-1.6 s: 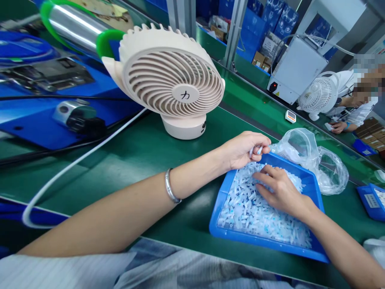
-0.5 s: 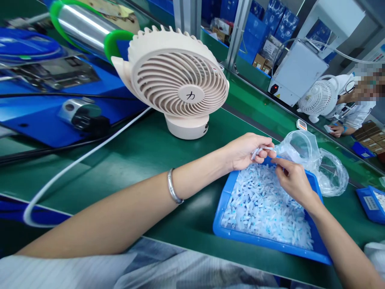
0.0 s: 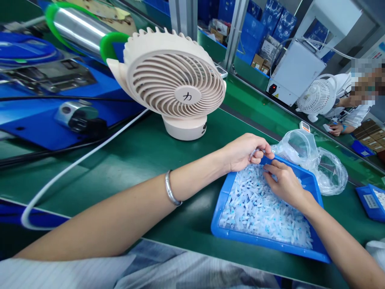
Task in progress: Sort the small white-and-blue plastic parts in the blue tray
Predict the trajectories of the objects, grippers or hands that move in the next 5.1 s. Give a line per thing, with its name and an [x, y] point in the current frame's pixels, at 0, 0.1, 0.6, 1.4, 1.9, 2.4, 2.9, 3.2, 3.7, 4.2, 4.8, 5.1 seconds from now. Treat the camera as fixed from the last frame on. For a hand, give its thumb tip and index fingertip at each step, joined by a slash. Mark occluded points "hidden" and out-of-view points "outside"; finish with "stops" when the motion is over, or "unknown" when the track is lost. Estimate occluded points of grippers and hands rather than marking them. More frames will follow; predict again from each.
handful of small white-and-blue plastic parts: [257, 152] [259, 152] [260, 163] [261, 161] [264, 161] [265, 164] [266, 160] [266, 162] [266, 163] [258, 151] stops
left hand: [266, 149]/[269, 151] [268, 149]/[270, 152] [276, 160]/[273, 167] [277, 160]/[275, 164] [279, 160]/[277, 164] [282, 162]/[273, 168] [282, 156]/[275, 163] [282, 157]/[273, 165] [281, 158]/[272, 168] [267, 149]/[263, 147] [268, 143]/[273, 142] [266, 144]/[271, 145]
right hand: [265, 172]/[261, 173] [265, 173]/[261, 175] [279, 164]/[271, 162] [281, 166]/[278, 162] [283, 165]/[279, 162] [279, 167]/[275, 167] [283, 165]/[277, 165] [279, 166]/[274, 170] [277, 166]/[273, 169] [266, 174]/[263, 180] [270, 176]/[268, 179] [255, 192]/[252, 195]

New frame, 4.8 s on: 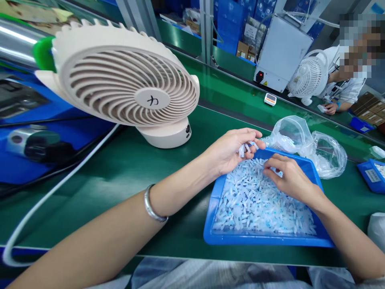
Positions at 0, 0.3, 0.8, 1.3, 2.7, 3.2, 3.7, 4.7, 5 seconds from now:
handful of small white-and-blue plastic parts: [245, 149] [246, 149] [253, 157] [254, 159] [253, 156] [247, 153] [251, 155] [256, 161] [256, 161]
left hand: [257, 137]/[261, 135] [255, 138]/[260, 138] [268, 150]/[268, 157] [271, 156]/[267, 164] [269, 150]/[267, 156] [264, 145]/[265, 148] [268, 150]/[266, 153] [274, 157]/[268, 164] [273, 154]/[267, 165]
right hand: [265, 170]/[264, 173] [253, 188]/[250, 191] [273, 163]/[267, 164] [276, 163]/[275, 162] [274, 162]/[269, 162] [257, 182]/[257, 186] [274, 161]/[266, 155] [274, 161]/[269, 162] [274, 162]/[267, 162]

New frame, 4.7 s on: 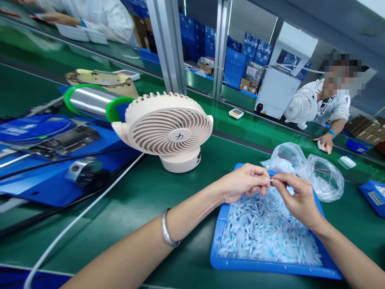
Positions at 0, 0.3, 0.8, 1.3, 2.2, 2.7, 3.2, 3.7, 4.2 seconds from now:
left hand: [274, 180]/[268, 187] [273, 177]/[267, 187] [273, 177]/[267, 186] [277, 175]/[266, 188] [275, 178]/[268, 188] [279, 174]/[266, 186] [281, 183]/[268, 191] [281, 188]/[267, 193] [279, 192]/[268, 196]
right hand: [274, 184]/[269, 185] [274, 184]/[267, 184] [273, 185]/[268, 185] [274, 183]/[270, 185] [277, 186]/[270, 193] [268, 184]/[268, 191] [279, 188]/[272, 191] [279, 188]/[273, 196] [279, 191]/[273, 199]

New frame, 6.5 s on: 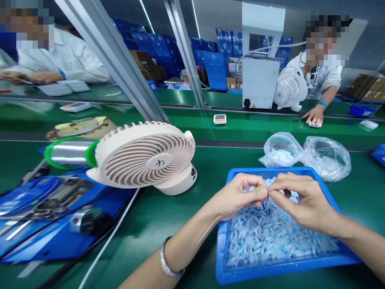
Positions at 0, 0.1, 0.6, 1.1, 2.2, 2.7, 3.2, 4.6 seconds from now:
handful of small white-and-blue plastic parts: [251, 189] [251, 189] [251, 196] [251, 192] [243, 185] [243, 177] [244, 177] [256, 201]
left hand: [276, 193]/[263, 202] [276, 194]/[263, 203] [280, 205]/[263, 212] [275, 195]/[264, 205] [256, 173]/[259, 171] [257, 172]/[258, 175] [260, 172]/[259, 175] [265, 206]/[268, 213]
right hand: [272, 193]/[265, 203] [273, 194]/[267, 204] [271, 194]/[272, 206] [275, 196]/[270, 206] [264, 195]/[260, 196] [262, 198]/[262, 198] [266, 198]/[261, 198] [278, 170]/[273, 176]

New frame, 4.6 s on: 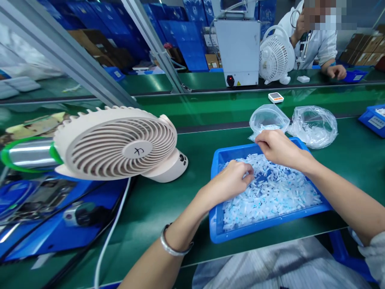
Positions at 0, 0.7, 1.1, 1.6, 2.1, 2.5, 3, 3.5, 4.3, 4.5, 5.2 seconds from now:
handful of small white-and-blue plastic parts: [245, 174] [236, 168] [229, 164] [224, 164] [228, 162] [228, 163] [227, 162] [229, 163] [225, 160] [218, 160] [215, 160]
small white-and-blue plastic part: [255, 141] [250, 141] [247, 146] [242, 148] [241, 149] [240, 151] [240, 148] [240, 151] hidden hidden hidden
left hand: [255, 178]/[258, 183] [247, 183]/[247, 192] [244, 153]/[242, 154] [241, 148]/[239, 152] [243, 147]/[240, 157] [242, 148]/[236, 159] [239, 143]/[241, 157] [241, 149]/[237, 161] [230, 146]/[228, 152] [227, 144]/[219, 153] [225, 144]/[217, 154]
right hand: [265, 143]/[260, 150] [255, 145]/[250, 149] [251, 147]/[246, 147] [246, 149]/[242, 153] [245, 150]/[242, 154] [244, 153]/[242, 160] [247, 149]/[241, 152] [246, 152]/[242, 160] [248, 142]/[245, 144] [249, 154]/[249, 156] [254, 168]/[254, 172]

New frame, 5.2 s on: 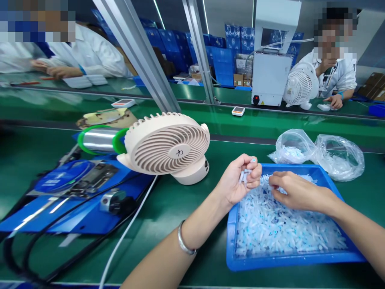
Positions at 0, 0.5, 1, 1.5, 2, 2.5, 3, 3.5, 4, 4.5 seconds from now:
handful of small white-and-blue plastic parts: [245, 174] [249, 173] [244, 172] [245, 173] [238, 171] [232, 165] [247, 166] [253, 174] [259, 181] [255, 177]
left hand: [255, 160]/[248, 169] [256, 164]/[252, 165] [254, 161]/[254, 158] [257, 158]/[255, 158] [251, 154]/[251, 154] [245, 149]/[245, 148] [262, 165]/[264, 168] [262, 197]/[266, 206] [261, 183]/[264, 191] [268, 173]/[266, 174]
right hand: [275, 189]/[274, 193] [253, 219]/[245, 191] [272, 203]/[263, 200] [248, 216]/[246, 187] [251, 214]/[246, 187] [251, 227]/[239, 211] [277, 181]/[273, 186] [284, 181]/[281, 187] [281, 198]/[278, 204] [270, 174]/[264, 177]

